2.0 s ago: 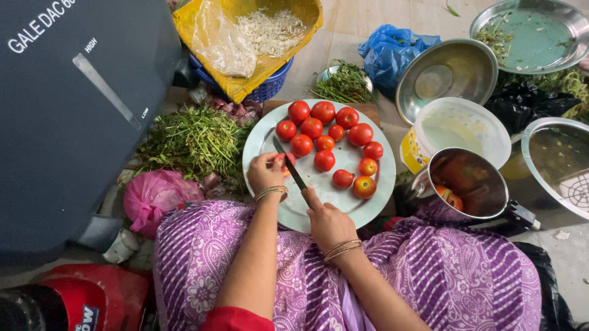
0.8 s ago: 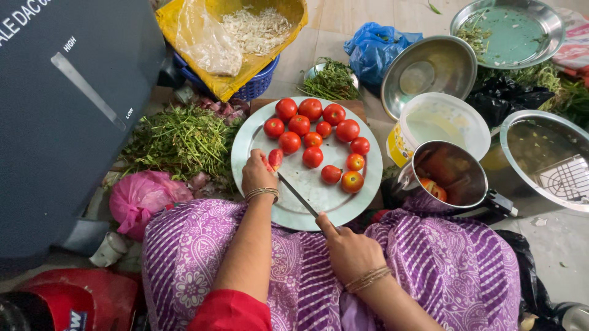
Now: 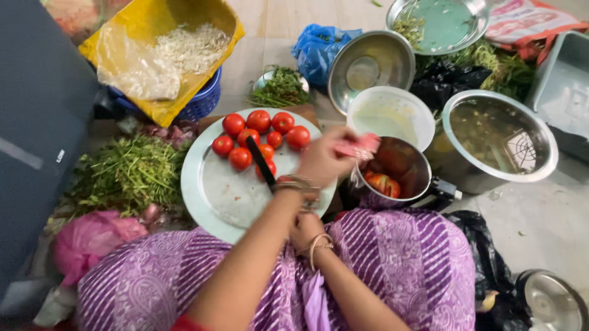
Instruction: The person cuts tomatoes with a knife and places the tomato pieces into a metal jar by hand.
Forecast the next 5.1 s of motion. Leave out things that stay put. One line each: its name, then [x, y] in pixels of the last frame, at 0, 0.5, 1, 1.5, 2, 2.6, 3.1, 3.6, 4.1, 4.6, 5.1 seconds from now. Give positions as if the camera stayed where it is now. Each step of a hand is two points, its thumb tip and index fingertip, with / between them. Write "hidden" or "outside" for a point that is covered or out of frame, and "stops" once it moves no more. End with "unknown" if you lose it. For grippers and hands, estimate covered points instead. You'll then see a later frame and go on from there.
black-bladed knife: [264, 168] [331, 149] [315, 145] [237, 178] [230, 178] [237, 188] [246, 199] [253, 196] [236, 191] [238, 194] [239, 196]
red tomato: [361, 146] [397, 192] [397, 192] hidden hidden hidden hidden hidden hidden hidden hidden
orange-red tomato with yellow top: [314, 189] [314, 189] [290, 167] [226, 177] [228, 174] [231, 174] [230, 171] [233, 177] [237, 177] stops
left hand: [357, 160]/[352, 142] [285, 132]/[291, 124] [294, 181]/[287, 157] [233, 186]/[217, 169] [232, 184]/[217, 171] [229, 183]/[219, 167] [228, 175]/[216, 166] [219, 179]/[216, 168] [230, 181]/[217, 170] [224, 183]/[217, 171] [228, 181]/[219, 166]
right hand: [285, 216]/[293, 213] [320, 195]/[332, 174] [314, 200]/[327, 178] [263, 217]/[258, 190] [257, 216]/[247, 189] [261, 223]/[250, 197] [274, 239]/[260, 211] [278, 240]/[272, 213] [263, 232]/[256, 206] [261, 234]/[253, 207] [271, 237]/[257, 210]

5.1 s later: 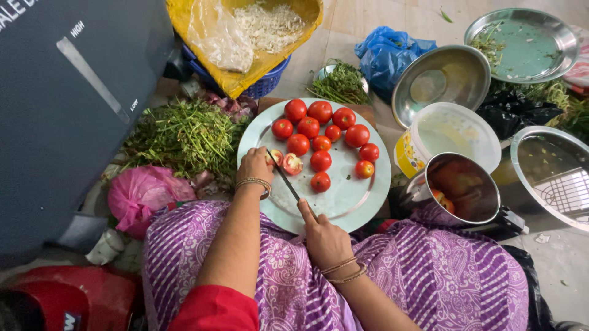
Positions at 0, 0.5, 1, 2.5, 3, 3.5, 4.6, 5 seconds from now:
black-bladed knife: [287, 182] [295, 189] [317, 181] [298, 183] [335, 177] [353, 162] [312, 169] [302, 174]
orange-red tomato with yellow top: [283, 161] [286, 162] [285, 163] [283, 163] [282, 166] [338, 115] [450, 199] [450, 199]
small red tomato: [320, 182] [320, 182] [320, 182] [320, 182] [320, 182] [320, 182] [287, 158] [279, 159]
left hand: [272, 165]/[265, 148] [271, 170]/[266, 155] [282, 171]/[272, 151] [281, 169]/[275, 158] [282, 181]/[281, 158] [355, 133]/[348, 110] [291, 167]/[283, 149] [285, 168]/[277, 152]
right hand: [312, 229]/[304, 199] [324, 236]/[314, 207] [336, 231]/[337, 202] [321, 228]/[314, 198] [359, 224]/[351, 196] [355, 196]/[364, 172] [328, 217]/[331, 187] [320, 217]/[318, 189]

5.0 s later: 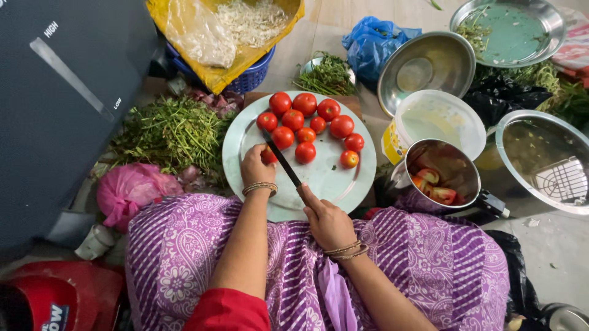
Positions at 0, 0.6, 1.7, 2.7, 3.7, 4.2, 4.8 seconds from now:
black-bladed knife: [288, 169] [283, 168] [299, 180] [282, 172] [313, 184] [304, 165] [288, 174]
small red tomato: [268, 155] [270, 154] [269, 156] [276, 161] [284, 162] [279, 159] [275, 162]
left hand: [275, 164]/[266, 148] [271, 162]/[266, 147] [261, 158]/[254, 143] [270, 165]/[262, 151] [277, 168]/[271, 147] [281, 174]/[272, 156] [282, 170]/[268, 159]
right hand: [307, 210]/[305, 183] [300, 209]/[295, 182] [321, 225]/[316, 197] [303, 214]/[299, 186] [339, 221]/[328, 198] [324, 211]/[324, 182] [307, 215]/[303, 190]

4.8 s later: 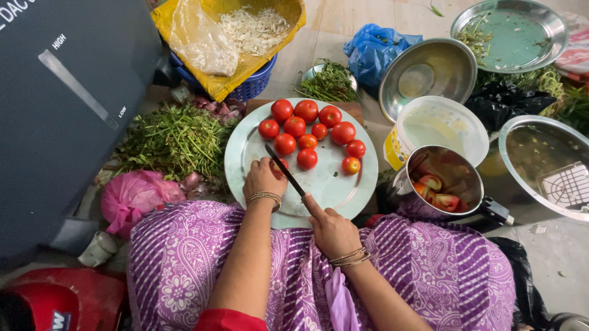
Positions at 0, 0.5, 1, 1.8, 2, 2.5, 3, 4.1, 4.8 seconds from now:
black-bladed knife: [291, 178] [282, 170] [297, 187] [316, 169] [318, 164] [393, 152] [388, 161] [373, 118] [276, 169]
large pale round plate: [301, 165] [301, 165] [301, 165] [301, 165] [301, 165] [301, 165] [316, 170] [318, 126] [318, 128]
small red tomato: [278, 166] [279, 167] [277, 166] [447, 190] [433, 184] stops
small orange-red tomato with yellow top: [351, 165] [351, 165] [351, 165] [351, 165] [351, 165] [351, 165] [317, 158] [278, 139] [261, 168]
left hand: [285, 174]/[271, 163] [281, 178]/[271, 165] [278, 172]/[267, 165] [456, 181]/[465, 169] [450, 167]/[457, 150] [362, 180]/[355, 156] [326, 159]/[318, 146] [284, 139]/[269, 123] [268, 170]/[255, 159]
right hand: [310, 220]/[306, 194] [305, 210]/[295, 178] [321, 230]/[314, 201] [321, 210]/[321, 192] [322, 211]/[322, 197] [378, 194]/[389, 179] [367, 197]/[375, 190] [352, 143]/[359, 140] [299, 207]/[292, 180]

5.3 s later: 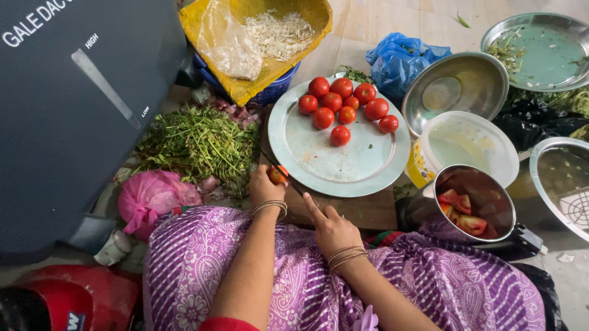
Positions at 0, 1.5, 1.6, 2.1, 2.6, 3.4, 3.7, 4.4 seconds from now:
black-bladed knife: [284, 175] [287, 193] [292, 198] [287, 191] [275, 187] [313, 176] [306, 183] [307, 184]
small orange-red tomato with yellow top: [277, 175] [273, 175] [273, 174] [277, 182] [277, 182] [287, 184] stops
left hand: [285, 181]/[269, 169] [276, 175]/[264, 169] [272, 174]/[260, 165] [270, 188]/[260, 175] [267, 184]/[260, 174] [283, 195]/[280, 178] [286, 196]/[280, 176] [286, 184]/[276, 179]
right hand: [318, 222]/[305, 194] [320, 234]/[303, 201] [334, 245]/[313, 212] [312, 231]/[307, 200] [306, 228]/[290, 195] [334, 220]/[329, 190] [327, 229]/[324, 198] [329, 229]/[326, 199]

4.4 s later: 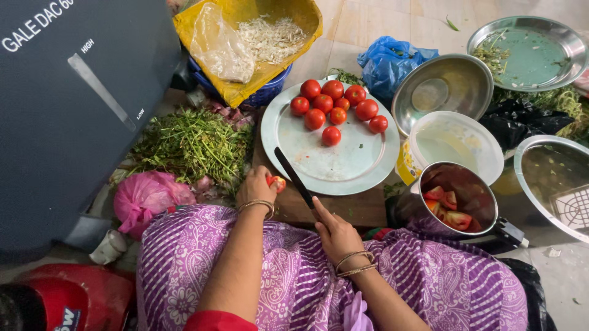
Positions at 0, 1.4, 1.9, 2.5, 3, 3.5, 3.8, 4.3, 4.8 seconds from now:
black-bladed knife: [297, 181] [286, 171] [292, 175] [330, 177] [321, 170] [391, 159] [386, 152] [354, 155] [302, 182]
large pale round plate: [330, 137] [330, 137] [330, 137] [330, 137] [330, 137] [337, 143] [331, 148] [301, 153] [273, 163]
small orange-red tomato with yellow top: [276, 183] [279, 178] [281, 175] [280, 139] [460, 187] [452, 198] stops
left hand: [278, 182]/[268, 177] [283, 175]/[277, 171] [283, 170]/[278, 165] [292, 128]/[288, 123] [477, 184]/[467, 169] [336, 191]/[328, 182] [324, 183]/[306, 169] [279, 181]/[259, 177] [246, 197]/[223, 192]
right hand: [319, 224]/[315, 195] [309, 218]/[302, 189] [311, 217]/[307, 189] [348, 221]/[345, 191] [337, 229]/[338, 207] [367, 200]/[390, 181] [370, 188]/[387, 174] [349, 200]/[362, 185] [320, 228]/[326, 203]

